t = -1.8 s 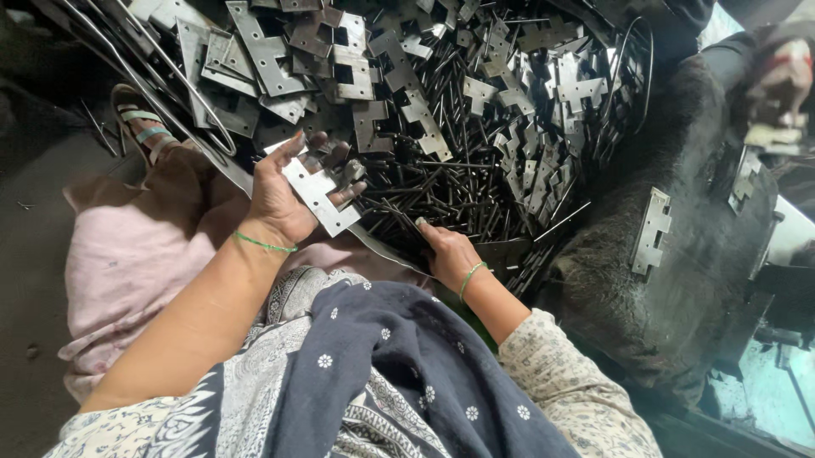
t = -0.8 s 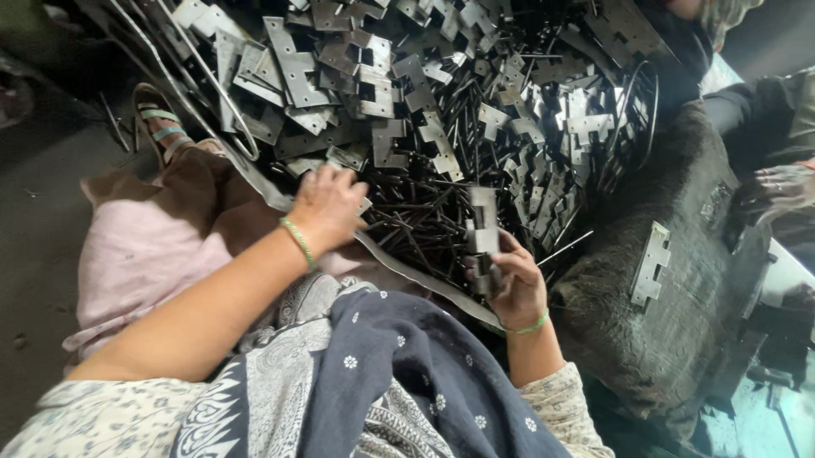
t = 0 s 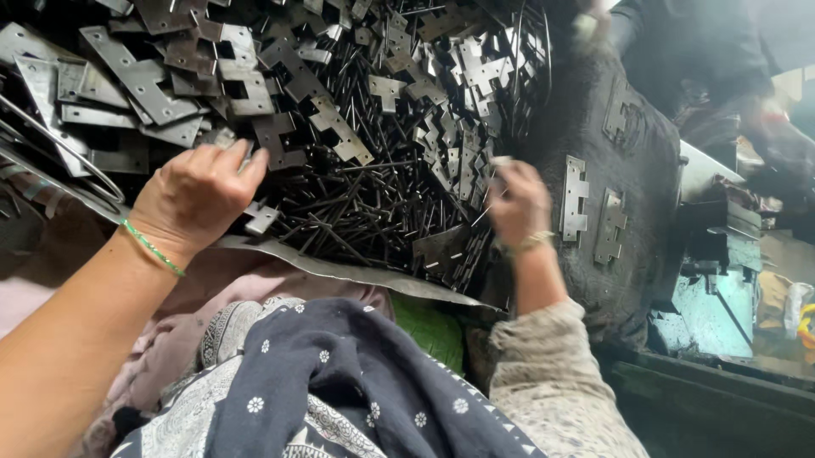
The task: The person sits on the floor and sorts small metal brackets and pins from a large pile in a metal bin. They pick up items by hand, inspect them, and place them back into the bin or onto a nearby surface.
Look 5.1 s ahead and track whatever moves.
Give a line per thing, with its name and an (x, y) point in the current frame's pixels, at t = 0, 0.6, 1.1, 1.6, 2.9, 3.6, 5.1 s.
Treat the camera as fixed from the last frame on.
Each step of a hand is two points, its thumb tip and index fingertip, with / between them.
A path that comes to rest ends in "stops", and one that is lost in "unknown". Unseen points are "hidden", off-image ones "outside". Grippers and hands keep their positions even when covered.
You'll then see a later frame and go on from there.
notched steel hinge leaf: (244, 191) (260, 197) (287, 172) (264, 146) (572, 184) (570, 218) hidden
notched steel hinge leaf: hidden (437, 174) (459, 199) (429, 221) (572, 184) (570, 218) hidden
notched steel hinge leaf: hidden hidden hidden hidden hidden (313, 188) (510, 199)
notched steel hinge leaf: hidden hidden hidden hidden hidden (431, 245) (510, 199)
left hand: (236, 170)/(255, 149) (262, 169)/(261, 145) (314, 201)/(315, 155) (304, 160)/(308, 153) (260, 220)/(263, 210) (314, 199)/(319, 188) (280, 164)/(281, 156)
right hand: (492, 184)/(495, 169) (443, 186)/(442, 170) (497, 188)/(492, 185) (441, 208)/(425, 205) (537, 215)/(545, 190) (448, 253)/(449, 238) (517, 225)/(526, 194)

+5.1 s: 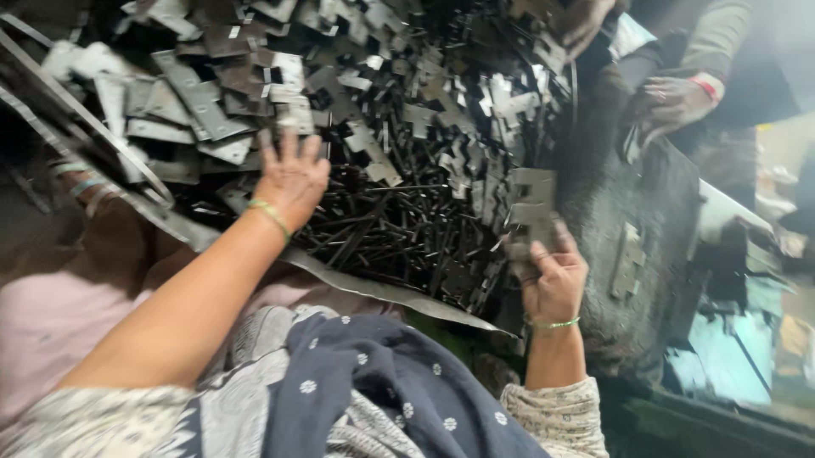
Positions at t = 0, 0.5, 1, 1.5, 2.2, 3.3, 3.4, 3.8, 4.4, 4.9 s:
notched steel hinge leaf: (531, 219) (616, 227) (614, 245) (614, 245) hidden hidden hidden hidden hidden hidden
notched steel hinge leaf: (531, 219) (616, 227) (614, 245) (614, 245) hidden hidden hidden hidden hidden hidden
notched steel hinge leaf: hidden (338, 186) (212, 154) (285, 200) (293, 201) (276, 179) (222, 164) (298, 212) (549, 189) (598, 242)
notched steel hinge leaf: hidden hidden hidden hidden (491, 180) (422, 173) (426, 188) (396, 207) (549, 189) (598, 242)
left hand: (310, 177)/(312, 169) (333, 211)/(334, 192) (254, 191)/(240, 131) (266, 217)/(285, 194) (272, 215)/(289, 192) (266, 186)/(262, 177) (242, 159)/(234, 151) (282, 184)/(304, 178) (294, 157)/(289, 126) (321, 188)/(321, 175)
right hand: (535, 246)/(544, 215) (560, 224)/(584, 208) (477, 224)/(518, 181) (498, 206)/(528, 191) (495, 217)/(512, 183) (433, 200)/(443, 164) (437, 205)/(444, 178) (402, 222)/(402, 196) (544, 222)/(561, 197) (492, 199)/(500, 179)

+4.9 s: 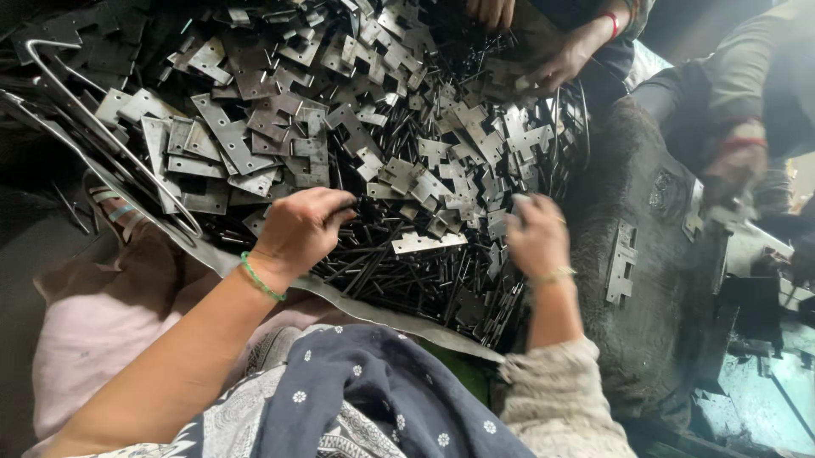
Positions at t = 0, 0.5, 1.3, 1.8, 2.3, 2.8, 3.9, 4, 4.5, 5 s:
notched steel hinge leaf: (344, 206) (268, 152) (261, 201) (360, 231) (615, 230) (603, 279) (603, 279) hidden hidden hidden
notched steel hinge leaf: hidden (402, 195) (400, 255) (372, 234) (615, 230) (603, 279) (603, 279) hidden hidden hidden
notched steel hinge leaf: hidden hidden hidden hidden (307, 153) (307, 146) (371, 223) (405, 228) (647, 240) (612, 258)
notched steel hinge leaf: hidden hidden hidden hidden hidden (461, 185) (378, 232) (410, 228) (647, 240) (612, 258)
left hand: (348, 212)/(348, 201) (322, 179)/(322, 147) (305, 172)/(311, 170) (387, 220)/(393, 214) (312, 201)/(329, 166) (292, 174)/(269, 154) (410, 211)/(396, 213) (410, 224)/(391, 193) (311, 188)/(312, 171) (324, 231)/(331, 220)
right hand: (511, 220)/(519, 200) (415, 213)/(435, 178) (463, 229)/(462, 207) (423, 247)/(426, 211) (595, 252)/(608, 230) (458, 202)/(481, 181) (407, 265)/(407, 224) (428, 252)/(431, 216) (630, 275)/(665, 251) (395, 208)/(406, 174)

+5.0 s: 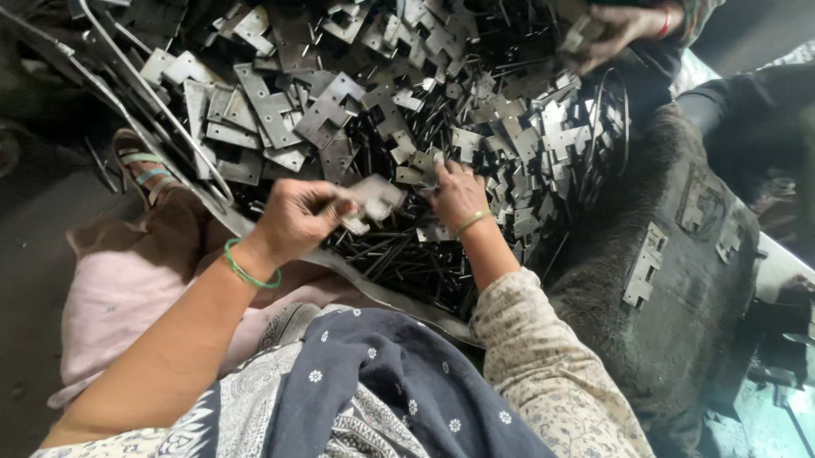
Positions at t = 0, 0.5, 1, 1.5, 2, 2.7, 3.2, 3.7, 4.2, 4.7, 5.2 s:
notched steel hinge leaf: (369, 204) (344, 167) (377, 190) (272, 202) (411, 212) (678, 266) (674, 295) stops
notched steel hinge leaf: (420, 172) (424, 171) (431, 178) (448, 180) (411, 212) (678, 266) (674, 295) stops
notched steel hinge leaf: hidden hidden hidden hidden hidden (363, 108) (275, 135) (410, 237) (405, 245) (732, 258) (690, 305)
notched steel hinge leaf: hidden hidden hidden hidden hidden hidden (478, 207) (552, 253) (413, 251) (732, 258) (690, 305)
left hand: (356, 206)/(363, 196) (352, 177)/(365, 162) (387, 202)/(385, 192) (314, 183)/(329, 174) (396, 196)/(393, 179) (334, 128)/(339, 109) (299, 166)/(300, 98) (391, 234)/(399, 233) (412, 217)/(432, 232) (341, 158)/(314, 82) (401, 175)/(408, 157)
right hand: (424, 192)/(438, 159) (468, 178)/(457, 164) (446, 214)/(444, 184) (472, 194)/(473, 175) (457, 233)/(456, 202) (626, 268)/(639, 249) (476, 238)/(469, 212) (541, 253)/(553, 242) (413, 278)/(419, 234) (713, 291)/(742, 275) (492, 230)/(480, 202)

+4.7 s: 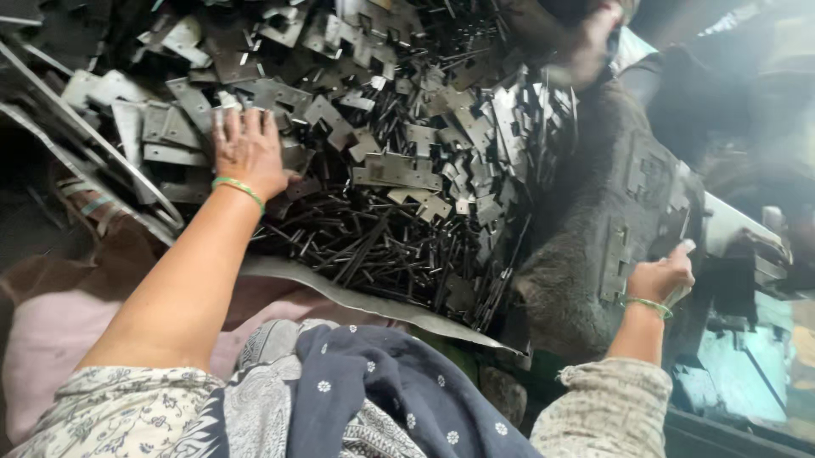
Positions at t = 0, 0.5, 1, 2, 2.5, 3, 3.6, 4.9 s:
notched steel hinge leaf: (675, 229) (639, 276) (639, 276) (639, 276) (639, 276) (639, 276) hidden hidden
notched steel hinge leaf: (675, 229) (639, 276) (639, 276) (639, 276) (639, 276) (639, 276) hidden hidden
notched steel hinge leaf: hidden (371, 178) (375, 195) (362, 248) (452, 251) (457, 258) (597, 250) (611, 287)
notched steel hinge leaf: hidden hidden (464, 202) (451, 234) (452, 251) (457, 258) (597, 250) (611, 287)
notched steel hinge leaf: hidden hidden hidden hidden hidden (258, 137) (395, 291) (385, 246)
left hand: (304, 176)/(269, 104) (365, 187)/(370, 169) (354, 188)/(360, 185) (364, 222)/(379, 214) (368, 222)/(354, 208) (276, 167)/(276, 163) (349, 278)/(353, 265) (360, 262)/(373, 245)
right hand: (666, 261)/(689, 244) (460, 229)/(446, 204) (477, 192)/(468, 177) (467, 263)/(463, 257) (469, 277)/(469, 247) (473, 281)/(468, 255) (590, 291)/(609, 264) (436, 180)/(441, 179)

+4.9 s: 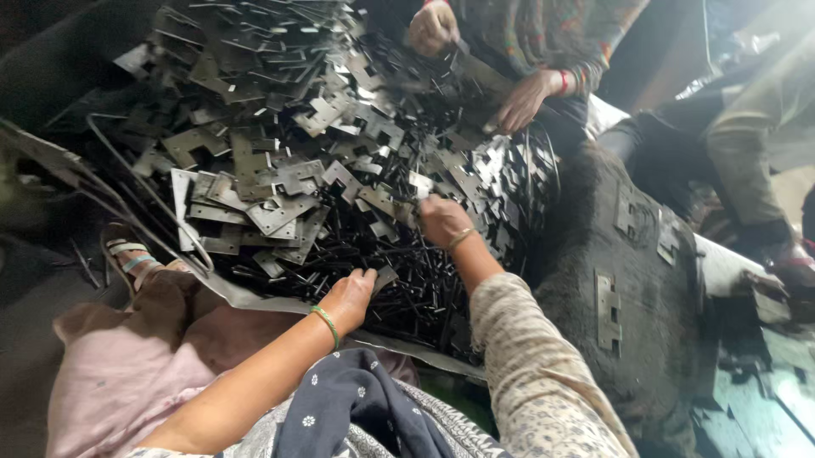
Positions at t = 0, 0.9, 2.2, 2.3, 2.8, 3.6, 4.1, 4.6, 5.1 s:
notched steel hinge leaf: (379, 280) (344, 277) (462, 290) (477, 295) (638, 297) (615, 306) stops
notched steel hinge leaf: (418, 191) (391, 263) (462, 290) (477, 295) (638, 297) (615, 306) stops
notched steel hinge leaf: hidden hidden (320, 248) (335, 257) (280, 252) (354, 260) (352, 234) (272, 261) (330, 301)
notched steel hinge leaf: hidden hidden hidden hidden hidden (499, 283) (437, 283) (453, 268) (395, 275)
left hand: (357, 297)/(369, 280) (364, 263)/(372, 249) (308, 260)/(312, 252) (323, 269)/(339, 264) (258, 229)/(258, 227) (361, 259)/(363, 254) (361, 234)/(358, 229) (288, 245)/(294, 236) (350, 285)/(366, 266)
right hand: (428, 214)/(434, 213) (412, 281)/(417, 259) (474, 316)/(467, 292) (481, 314)/(476, 290) (617, 317)/(644, 293) (516, 283)/(523, 253) (470, 276)/(477, 258) (512, 268)/(520, 258) (419, 308)/(412, 287)

